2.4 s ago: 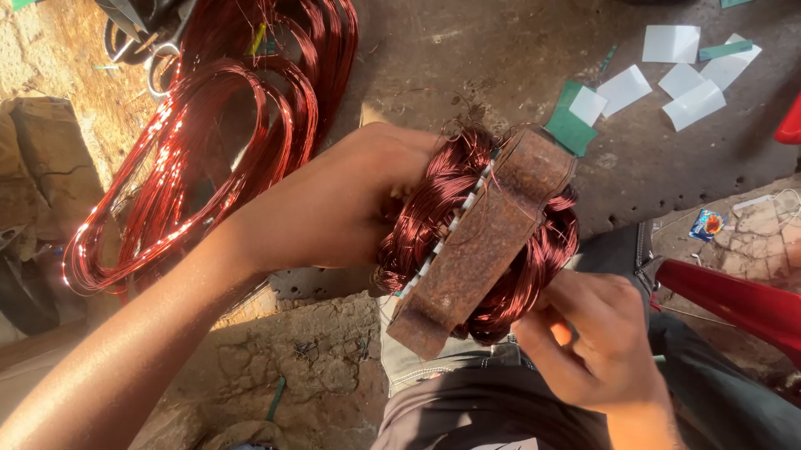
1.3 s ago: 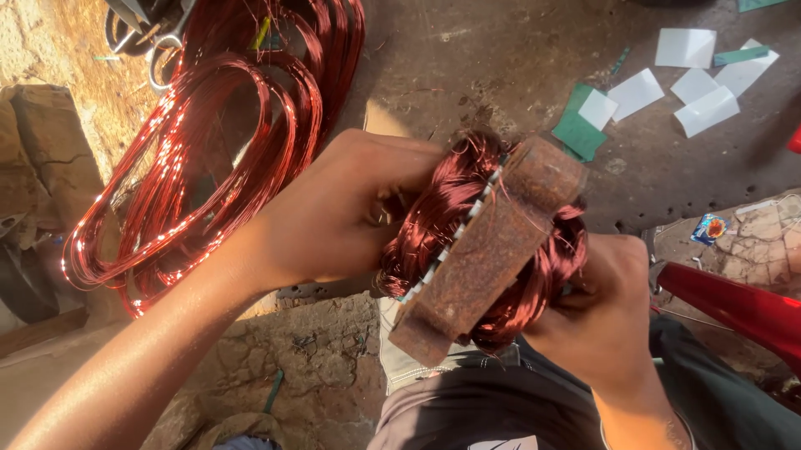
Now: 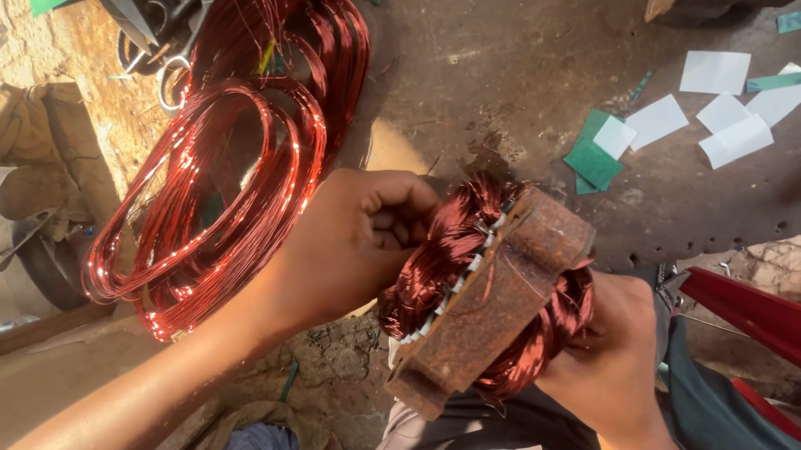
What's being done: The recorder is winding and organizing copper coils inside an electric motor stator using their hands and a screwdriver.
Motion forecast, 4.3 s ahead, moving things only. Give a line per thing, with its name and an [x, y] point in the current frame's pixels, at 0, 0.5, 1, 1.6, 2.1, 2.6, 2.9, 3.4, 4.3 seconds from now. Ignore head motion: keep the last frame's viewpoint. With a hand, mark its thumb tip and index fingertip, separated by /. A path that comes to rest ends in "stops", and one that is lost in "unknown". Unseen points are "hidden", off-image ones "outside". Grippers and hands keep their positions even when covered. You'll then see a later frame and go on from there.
rusty stator with copper windings: [488, 297] [476, 306] [475, 302] [490, 301] [484, 290] [493, 265] [482, 254] [486, 261] [492, 273]
left hand: [441, 252]/[444, 235] [417, 255]/[426, 249] [415, 255]/[428, 240] [424, 246]/[431, 227] [426, 246]/[418, 238] [394, 231]/[412, 223] [417, 235]/[456, 205] [412, 246]/[401, 220] [426, 261]/[410, 236]
right hand: [499, 313]/[522, 280] [505, 314]/[522, 294] [538, 318]/[538, 310] [536, 329]/[539, 305] [540, 343]/[566, 289] [485, 307]/[533, 259] [491, 291]/[505, 248] [494, 296]/[509, 255] [485, 303]/[514, 251]

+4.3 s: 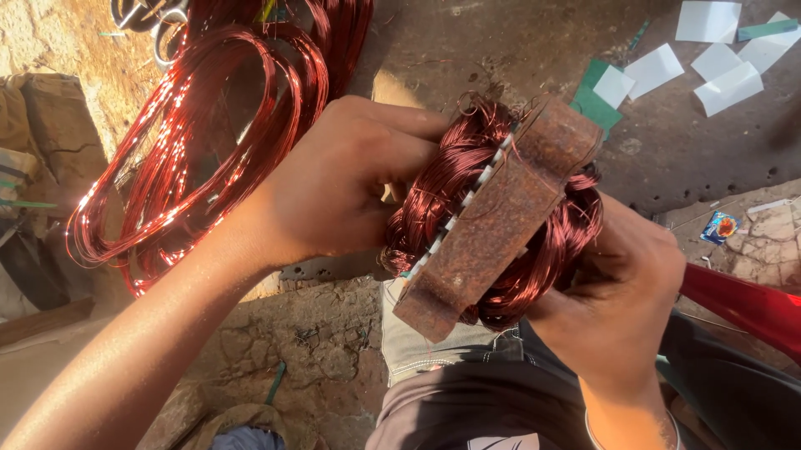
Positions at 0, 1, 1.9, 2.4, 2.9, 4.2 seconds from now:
rusty stator with copper windings: [496, 219] [508, 237] [516, 217] [510, 236] [505, 247] [486, 234]
left hand: [428, 210]/[414, 180] [427, 232]/[440, 196] [398, 212]/[416, 173] [447, 232]/[447, 191] [447, 209]/[463, 179] [445, 197]/[437, 202]
right hand: [488, 250]/[517, 199] [516, 258]/[554, 213] [524, 250]/[551, 243] [491, 276]/[523, 217] [497, 284]/[529, 237] [490, 266]/[507, 224]

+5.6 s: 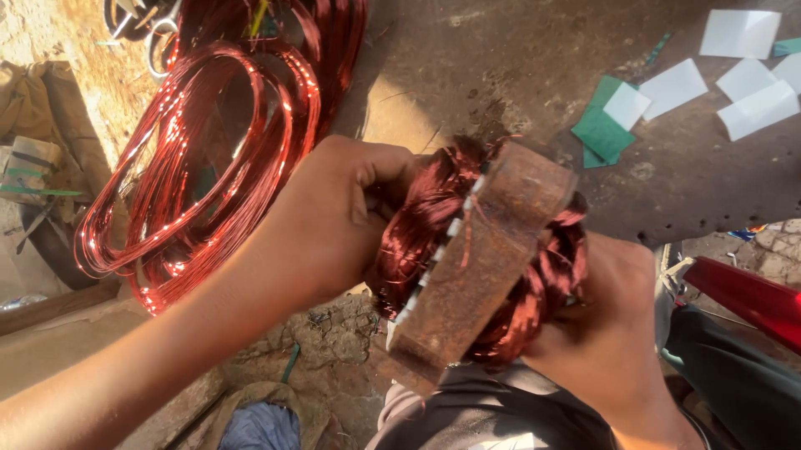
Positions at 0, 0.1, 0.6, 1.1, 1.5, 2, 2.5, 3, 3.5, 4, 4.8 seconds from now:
rusty stator with copper windings: [482, 260] [490, 261] [480, 258] [493, 269] [493, 261] [511, 257] [514, 257] [493, 251] [470, 226] [503, 247] [503, 247]
white insulation paper piece: [757, 110] [757, 110] [757, 110] [757, 110] [757, 110] [757, 110] [757, 110] [757, 110] [757, 110] [650, 242] [499, 401]
left hand: [402, 215]/[414, 224] [404, 226]/[415, 228] [401, 224]/[408, 218] [426, 219]/[420, 221] [417, 213]/[433, 207] [425, 211]/[441, 203] [431, 208]/[439, 203] [408, 198]/[426, 198] [399, 174]/[421, 184] [322, 158]/[331, 144] [492, 400]/[491, 375]
right hand: [491, 290]/[502, 255] [476, 294]/[501, 229] [481, 283]/[504, 237] [492, 295]/[517, 259] [513, 302]/[524, 274] [555, 346]/[528, 302] [556, 290]/[569, 253] [524, 311]/[530, 305] [641, 221]/[689, 173] [652, 248]/[650, 243] [524, 384]/[523, 387]

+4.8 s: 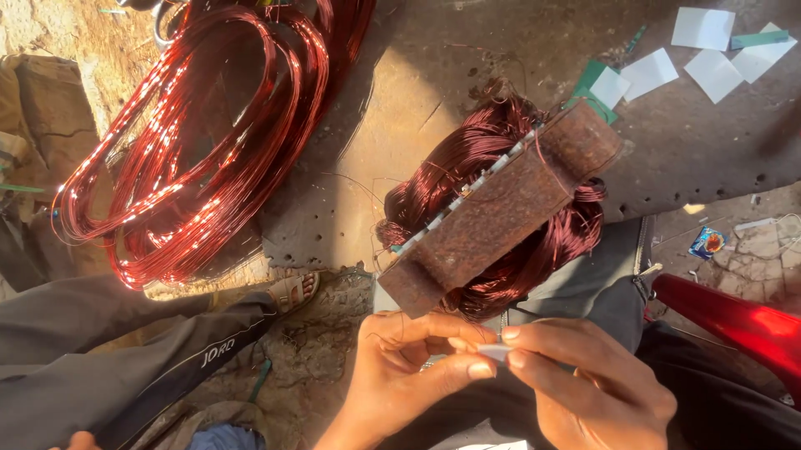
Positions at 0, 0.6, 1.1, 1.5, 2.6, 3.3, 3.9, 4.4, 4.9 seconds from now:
rusty stator with copper windings: [498, 207] [498, 207] [514, 215] [511, 220] [519, 217] [511, 219] [555, 232] hidden hidden
white insulation paper piece: [496, 354] [491, 345] [532, 317] [568, 293] hidden hidden hidden hidden hidden
left hand: [484, 368]/[484, 345] [475, 346]/[479, 330] [404, 134]/[404, 125] [437, 183]/[434, 178] [446, 181]/[456, 173] [443, 183]/[446, 182] [603, 117]/[533, 105] [585, 249]/[577, 180] [586, 262]/[585, 160]
right hand: [516, 351]/[517, 346] [488, 346]/[507, 324] [532, 263]/[546, 239] [516, 286]/[535, 270] [515, 261]/[542, 239] [503, 272]/[529, 235] [538, 288]/[544, 277] [571, 336]/[564, 316] [516, 278]/[559, 264]

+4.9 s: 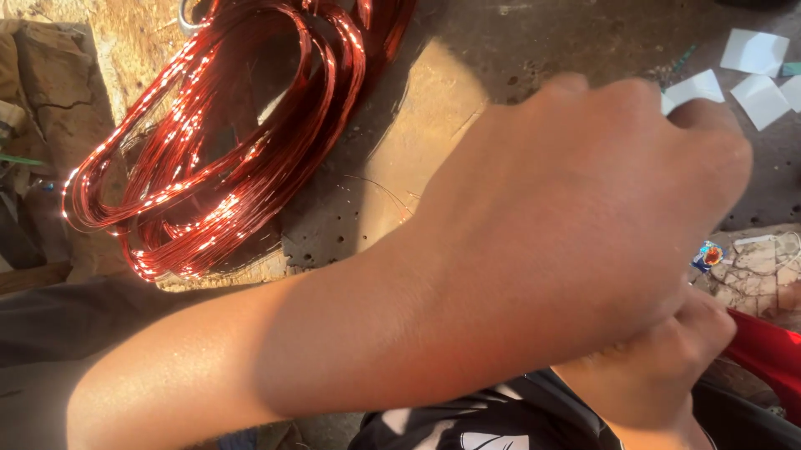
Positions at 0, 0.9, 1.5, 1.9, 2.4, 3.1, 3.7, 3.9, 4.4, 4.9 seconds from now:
rusty stator with copper windings: hidden hidden hidden [535, 211] [531, 214] [562, 229] [592, 197] [638, 192] [667, 179] [729, 205]
left hand: [629, 277]/[638, 173] [693, 231]/[681, 168] [719, 211]/[688, 154] [507, 66]/[466, 92] [423, 163]/[442, 167] [525, 50]/[544, 49] [635, 212]/[609, 154] [756, 233]/[714, 101] [712, 209]/[710, 103] [758, 229]/outside
right hand: [537, 288]/[585, 276] [559, 281]/[571, 280] [569, 278]/[558, 286] [571, 274]/[582, 259] [547, 257]/[549, 243] [558, 301]/[561, 287] [547, 248]/[522, 234] [526, 245]/[525, 235] [519, 244]/[538, 237] [540, 242]/[535, 234]

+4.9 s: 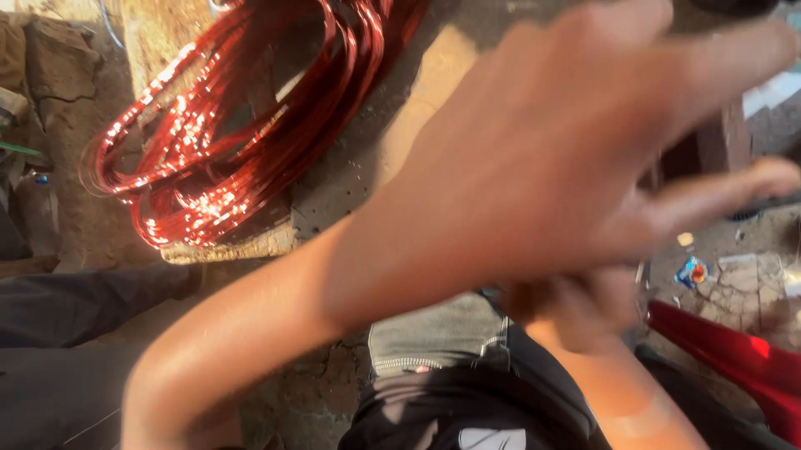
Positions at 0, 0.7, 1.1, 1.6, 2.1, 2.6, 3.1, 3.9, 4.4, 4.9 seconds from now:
rusty stator with copper windings: [701, 150] [645, 116] [659, 144] [621, 139] [628, 203] [651, 161] hidden hidden hidden hidden
left hand: [726, 182]/[758, 51] [686, 155]/[644, 85] [739, 187]/[697, 69] [700, 195]/[658, 76] [699, 168]/[683, 100] [775, 185]/[665, 96] [776, 183]/[711, 111] [766, 121]/[720, 66] [758, 153]/[715, 82] [795, 128]/[755, 65]
right hand: [536, 233]/[531, 224] [544, 232]/[537, 229] [530, 236]/[526, 250] [542, 234]/[538, 236] [610, 290]/[613, 279] [567, 317]/[580, 301] [560, 271]/[564, 249] [570, 255]/[559, 254] [700, 240]/[698, 240] unknown

